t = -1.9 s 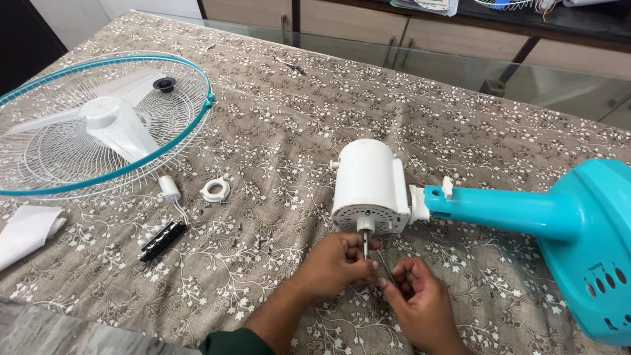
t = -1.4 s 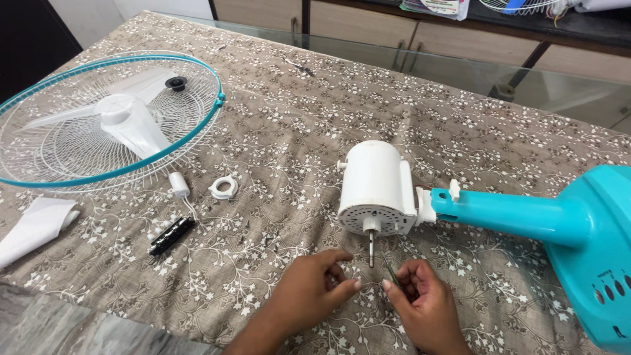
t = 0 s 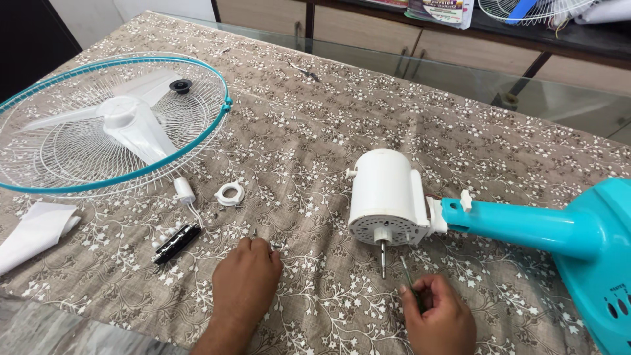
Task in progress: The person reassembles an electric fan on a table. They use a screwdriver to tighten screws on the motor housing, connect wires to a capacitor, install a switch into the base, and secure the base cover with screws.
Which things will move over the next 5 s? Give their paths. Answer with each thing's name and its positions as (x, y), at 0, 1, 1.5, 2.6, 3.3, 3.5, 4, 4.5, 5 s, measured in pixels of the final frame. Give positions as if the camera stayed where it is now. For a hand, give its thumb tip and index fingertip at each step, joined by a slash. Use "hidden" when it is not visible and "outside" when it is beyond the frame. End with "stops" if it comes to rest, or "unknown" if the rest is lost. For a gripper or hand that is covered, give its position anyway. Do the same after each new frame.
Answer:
green screwdriver: (412, 286) (551, 318) stops
left hand: (278, 253)/(263, 254) (439, 325)/(428, 317) (422, 321)/(413, 316) (417, 322)/(408, 320) (441, 325)/(434, 323) (441, 324)/(436, 312) (440, 345)/(441, 301) (364, 267)/(390, 257) (394, 247)/(396, 246)
right hand: (405, 291)/(420, 293) (479, 314)/(460, 308) (494, 307)/(485, 292) (479, 341)/(485, 332) outside outside (440, 347)/(441, 331) (439, 324)/(445, 320) (437, 319)/(440, 318)

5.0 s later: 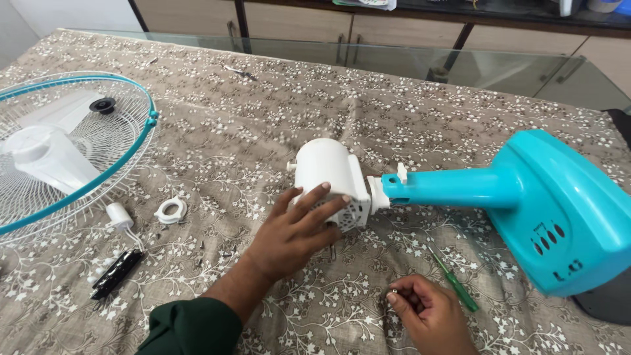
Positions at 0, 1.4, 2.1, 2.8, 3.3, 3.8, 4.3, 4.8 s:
teal fan body with white motor housing: (452, 188) (470, 212) (479, 218) (486, 245) (485, 245) (485, 253) (480, 249) (478, 251)
left hand: (333, 236)/(334, 235) (354, 264)/(362, 258) (366, 266)/(368, 261) (385, 249)/(384, 239) (390, 254)/(385, 247) (374, 250)/(381, 242) (377, 247)/(382, 232) (376, 242)/(380, 236)
right hand: (390, 296)/(394, 294) (399, 233)/(403, 225) (392, 260)/(400, 251) (394, 260)/(404, 256) (396, 256)/(409, 255) (382, 265)/(384, 260) (388, 262)/(397, 259) (382, 265)/(394, 259)

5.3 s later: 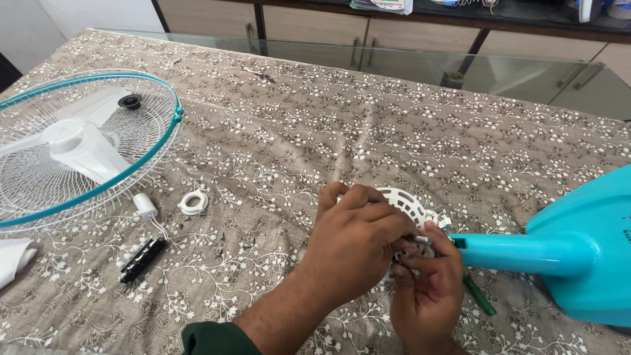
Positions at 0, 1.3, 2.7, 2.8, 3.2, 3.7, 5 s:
teal fan body with white motor housing: (505, 252) (507, 253) (507, 253) (508, 253) (515, 255) (521, 264) (529, 275)
green screwdriver: (472, 287) (472, 287) (472, 287) (472, 287) (472, 287) hidden (459, 308)
left hand: (400, 236)/(408, 232) (413, 248)/(413, 237) (415, 244)/(413, 234) stops
right hand: (400, 264)/(407, 260) (397, 268)/(405, 253) (403, 258)/(405, 255) (402, 258)/(404, 254) (401, 271)/(404, 265) (471, 278)/(481, 273) (451, 275)/(457, 255)

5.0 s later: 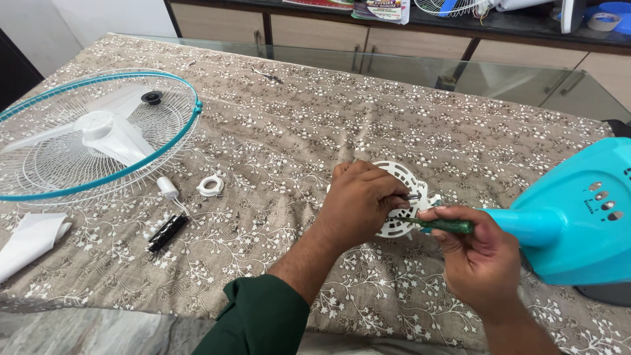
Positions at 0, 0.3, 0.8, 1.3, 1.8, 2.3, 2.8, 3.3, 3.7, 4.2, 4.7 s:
teal fan body with white motor housing: (498, 224) (497, 223) (493, 220) (491, 215) (492, 213) (495, 213) (491, 214) (494, 222) (500, 219) (463, 141) (459, 157)
green screwdriver: (437, 225) (437, 224) (421, 217) (425, 213) (424, 209) (422, 205) (446, 219) (427, 299) (423, 274) (415, 235) (411, 247)
left hand: (406, 203)/(402, 194) (408, 202)/(403, 196) (407, 199)/(402, 193) (408, 197)/(404, 194) (408, 194)/(404, 191) (404, 193)/(403, 191) (417, 201)/(410, 196) (420, 221)/(419, 213) (409, 220)/(417, 215) (385, 199)/(397, 190) (370, 221)/(382, 213)
right hand: (437, 230)/(442, 212) (436, 230)/(441, 210) (425, 226)/(439, 205) (438, 221)/(461, 203) (436, 219)/(457, 204) (422, 215)/(441, 201) (441, 218)/(480, 207) (440, 252)/(402, 263) (420, 230)/(410, 229) (403, 186)/(394, 198) (391, 202)/(387, 203)

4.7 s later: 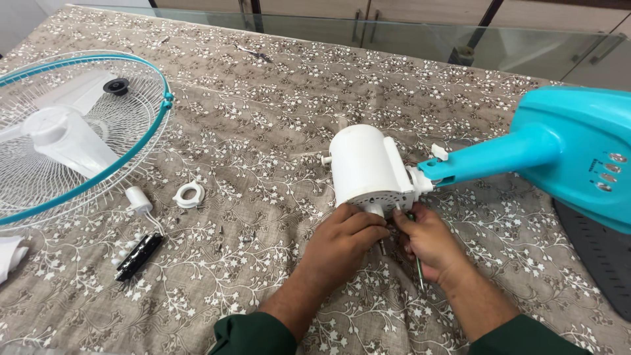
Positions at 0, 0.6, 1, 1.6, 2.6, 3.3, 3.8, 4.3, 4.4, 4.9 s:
green screwdriver: (418, 264) (415, 251) (411, 258) (441, 252) (431, 192) (400, 237) (397, 232) (392, 219) (399, 230) (395, 224)
left hand: (370, 241)/(385, 233) (368, 248)/(365, 233) (380, 245)/(372, 240) (380, 226)/(392, 240) (382, 223)/(390, 243) (377, 220)/(392, 238) (381, 222)/(397, 239) (388, 223)/(396, 247) (387, 224)/(398, 243) (386, 222)/(393, 237)
right hand: (395, 210)/(390, 211) (440, 222)/(432, 224) (422, 262)/(433, 263) (433, 256)/(435, 269) (391, 198)/(423, 206) (392, 238)/(394, 218) (391, 237)/(392, 219) (394, 218)/(394, 221) (399, 220)/(391, 229) (394, 226)/(407, 232)

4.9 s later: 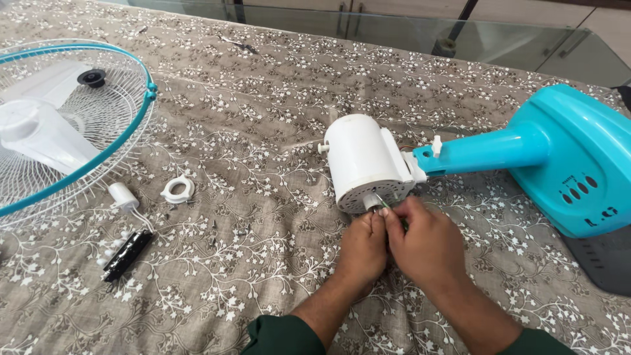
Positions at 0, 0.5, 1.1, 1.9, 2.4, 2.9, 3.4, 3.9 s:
teal fan body with white motor housing: (473, 153) (474, 150) (482, 127) (468, 103) (463, 101) (472, 114) (480, 130) (478, 135)
green screwdriver: (390, 211) (396, 216) (398, 216) (410, 169) (410, 150) (411, 183) (398, 210) (385, 214)
left hand: (381, 210)/(387, 224) (382, 213)/(390, 224) (389, 164)/(397, 181) (413, 124)/(396, 113) (416, 124)/(402, 117) (399, 168)/(402, 153) (391, 191)/(397, 178) (387, 196)/(396, 188)
right hand: (390, 213)/(402, 218) (399, 206)/(396, 219) (402, 225)/(398, 217) (404, 171)/(406, 158) (412, 160)/(410, 146) (404, 183)/(406, 187) (398, 198)/(396, 204) (388, 202)/(384, 217)

